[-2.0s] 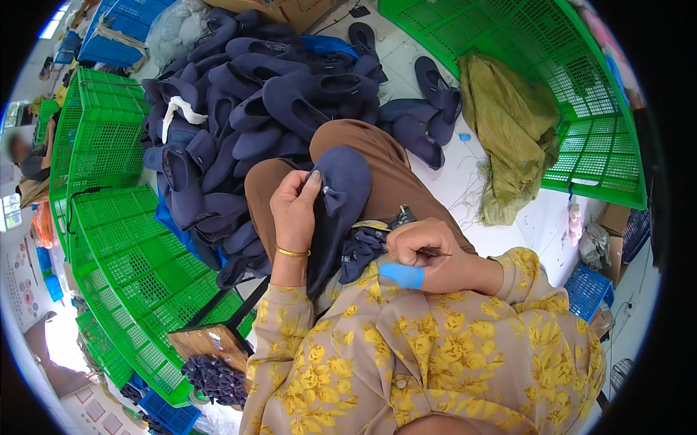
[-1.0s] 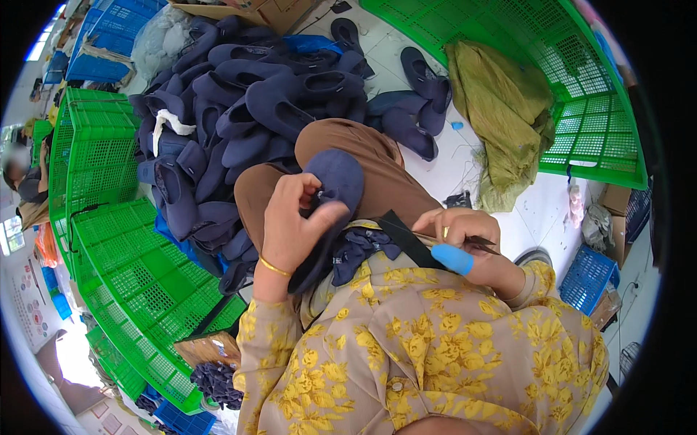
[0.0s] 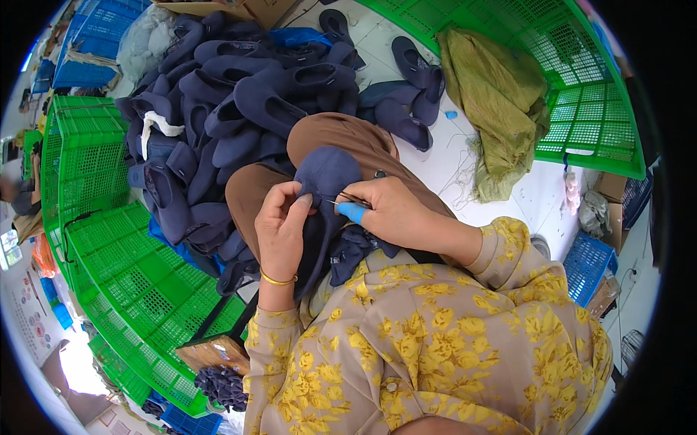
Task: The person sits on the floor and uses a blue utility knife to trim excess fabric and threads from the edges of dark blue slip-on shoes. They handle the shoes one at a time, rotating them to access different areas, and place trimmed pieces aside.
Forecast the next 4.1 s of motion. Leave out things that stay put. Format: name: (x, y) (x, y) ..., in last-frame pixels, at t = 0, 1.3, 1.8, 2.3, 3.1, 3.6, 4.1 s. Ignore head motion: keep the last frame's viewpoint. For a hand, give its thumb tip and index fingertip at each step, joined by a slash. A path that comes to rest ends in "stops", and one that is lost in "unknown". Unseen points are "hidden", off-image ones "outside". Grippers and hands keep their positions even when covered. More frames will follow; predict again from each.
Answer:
navy slip-on shoe with bow: (323, 207) (323, 207) (324, 207) (322, 208) (322, 190) (321, 173) (331, 202)
black thread snips: (358, 199) (348, 195) (349, 194) (347, 193) (329, 201) (335, 209) (544, 152)
left hand: (305, 197)/(307, 188) (311, 197)/(312, 185) (309, 197)/(313, 185) (306, 196)/(311, 186) (314, 200)/(318, 190) (323, 202)/(321, 193) (314, 192)/(316, 194)
right hand: (346, 209)/(345, 210) (341, 203)/(333, 197) (351, 204)/(338, 195) (341, 200)/(339, 192) (339, 203)/(322, 192) (326, 212)/(311, 213) (519, 188)/(483, 183)

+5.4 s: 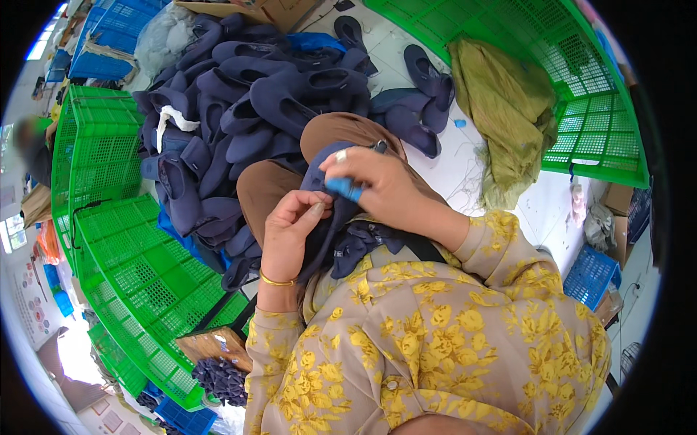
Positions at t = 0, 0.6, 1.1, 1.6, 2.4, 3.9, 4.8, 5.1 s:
navy slip-on shoe with bow: (326, 194) (336, 195) (336, 196) (334, 185) (325, 180) (333, 195) (336, 180) (332, 191)
black thread snips: (362, 169) (398, 132) (498, 108) (379, 212) (354, 192) (382, 166) (375, 174) (378, 183)
left hand: (318, 206)/(321, 204) (316, 197)/(303, 210) (325, 193)/(310, 197) (329, 209)/(329, 207) (328, 212)/(327, 209) (318, 191)/(318, 191) (330, 189)/(325, 189) (320, 208)/(319, 209)
right hand: (342, 181)/(337, 174) (379, 138)/(376, 144) (478, 116)/(460, 113) (373, 253)/(341, 251) (347, 200)/(338, 191) (371, 187)/(368, 170) (366, 208)/(366, 198) (370, 197)/(360, 179)

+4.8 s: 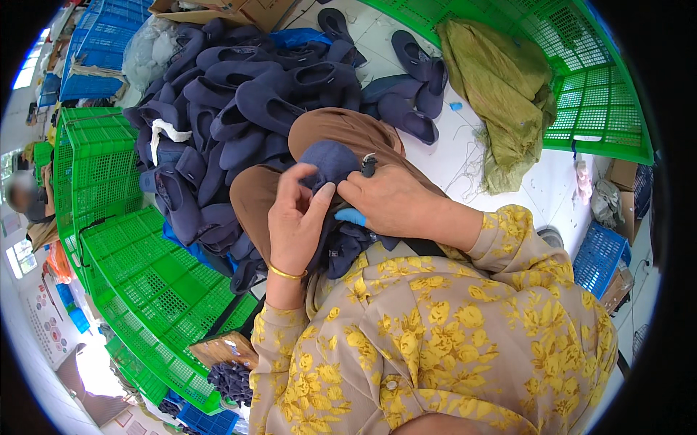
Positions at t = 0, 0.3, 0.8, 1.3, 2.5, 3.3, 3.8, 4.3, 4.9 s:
navy slip-on shoe with bow: (326, 179) (323, 192) (310, 207) (89, 353) hidden hidden hidden hidden hidden
black thread snips: (366, 170) (369, 180) (381, 152) (395, 128) (402, 131) (428, 190) (385, 223) (402, 212) (401, 225)
navy slip-on shoe: hidden hidden hidden hidden (260, 197) (339, 167) (331, 186) stops
small navy fabric bow: hidden hidden hidden hidden hidden hidden hidden (362, 226) (347, 242)
left hand: (320, 190)/(316, 190) (312, 209)/(312, 210) (304, 264)/(295, 253) (122, 353)/(117, 350) (261, 206)/(261, 212) (332, 199)/(320, 181) (324, 233)/(317, 226) (364, 242)/(335, 217) (333, 260)/(322, 229)
right hand: (360, 205)/(358, 195) (362, 194)/(349, 177) (365, 158)/(357, 141) (378, 138)/(373, 128) (390, 130)/(389, 126) (407, 196)/(406, 190) (385, 232)/(368, 220) (383, 219)/(380, 208) (375, 234)/(372, 226)

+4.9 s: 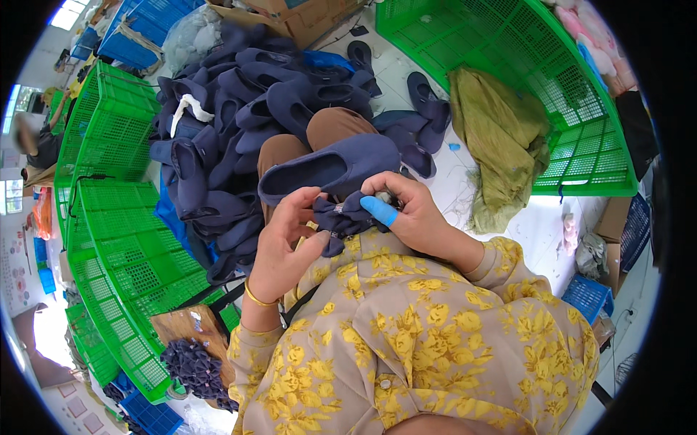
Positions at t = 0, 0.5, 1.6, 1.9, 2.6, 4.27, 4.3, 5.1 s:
black thread snips: (390, 200) (386, 204) (388, 233) (390, 244) (385, 259) (381, 254) (381, 253) (365, 223)
small navy fabric bow: (340, 210) (334, 220) (342, 241) (346, 251) (349, 257) (356, 261) (355, 260) (334, 234)
left hand: (323, 227)/(319, 196) (331, 228)/(327, 210) (337, 248)/(335, 232) (337, 259)/(337, 249) (337, 263)/(342, 256) (350, 259)/(351, 251) (350, 260)/(350, 252) (331, 234)/(331, 226)
right hand: (366, 205)/(364, 198) (359, 220)/(354, 203) (388, 240)/(361, 228) (394, 249)/(365, 241) (397, 257)/(381, 256) (383, 262)/(365, 250) (380, 263)/(364, 251) (360, 236)/(346, 225)

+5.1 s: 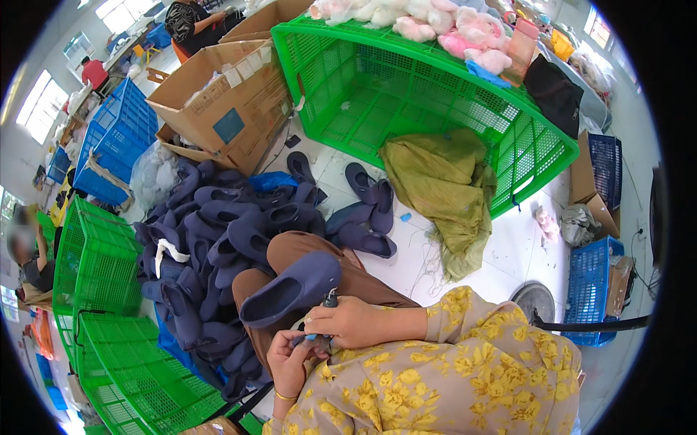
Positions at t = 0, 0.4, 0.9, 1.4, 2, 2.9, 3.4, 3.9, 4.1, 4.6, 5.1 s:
black thread snips: (326, 326) (325, 318) (334, 318) (335, 316) (419, 210) (337, 273) (331, 283) (323, 284) (323, 287) (336, 290) (330, 299)
small navy fabric bow: (306, 340) (304, 343) (305, 339) (312, 337) (312, 329) (314, 278) (307, 288) (303, 287) (302, 286) (302, 297) (302, 301)
left hand: (305, 340)/(303, 335) (305, 340)/(304, 333) (315, 337)/(312, 331) (317, 333)/(316, 330) (301, 331)/(301, 328) (308, 290)/(311, 291) (302, 301)/(305, 300) (301, 296)/(303, 299) (305, 289)/(305, 300) (299, 298)/(294, 310) (298, 302)/(296, 310)
right hand: (326, 337)/(310, 332) (317, 342)/(312, 338) (324, 342)/(318, 339) (331, 335)/(312, 337) (401, 219)/(395, 224) (323, 280)/(325, 277) (318, 290)/(321, 288) (317, 292)/(322, 289) (317, 294)/(319, 286) (326, 295)/(322, 295) (328, 306)/(322, 307)

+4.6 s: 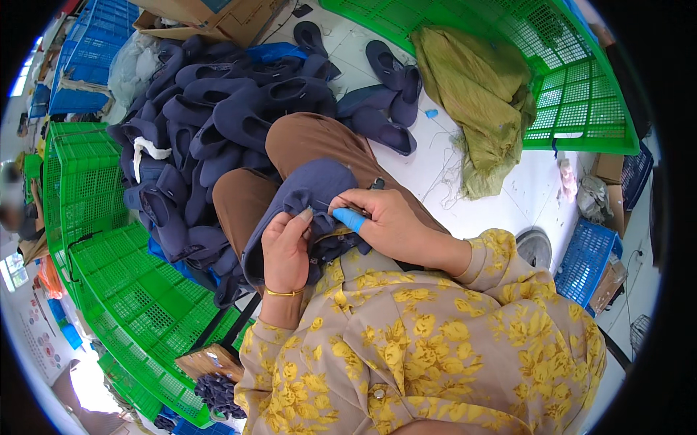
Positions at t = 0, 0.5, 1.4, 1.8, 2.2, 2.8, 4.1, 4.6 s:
black thread snips: (356, 207) (347, 217) (338, 214) (343, 200) (342, 189) (317, 211) (340, 230) (337, 232)
navy slip-on shoe: (296, 204) (298, 205) (296, 205) (292, 205) (284, 213) (284, 213) (298, 209) (297, 207)
left hand: (305, 211)/(297, 229) (303, 217)/(299, 227) (300, 222)/(304, 204) (308, 224)/(311, 206) (315, 222)/(317, 217) (317, 228)/(323, 219) (309, 229)/(316, 209) (316, 224)/(315, 209)
right hand: (342, 213)/(336, 210) (343, 226)/(334, 225) (334, 221)/(327, 210) (325, 210)/(318, 197) (324, 190)/(317, 180) (321, 203)/(312, 196) (358, 223)/(338, 218) (353, 231)/(345, 221)

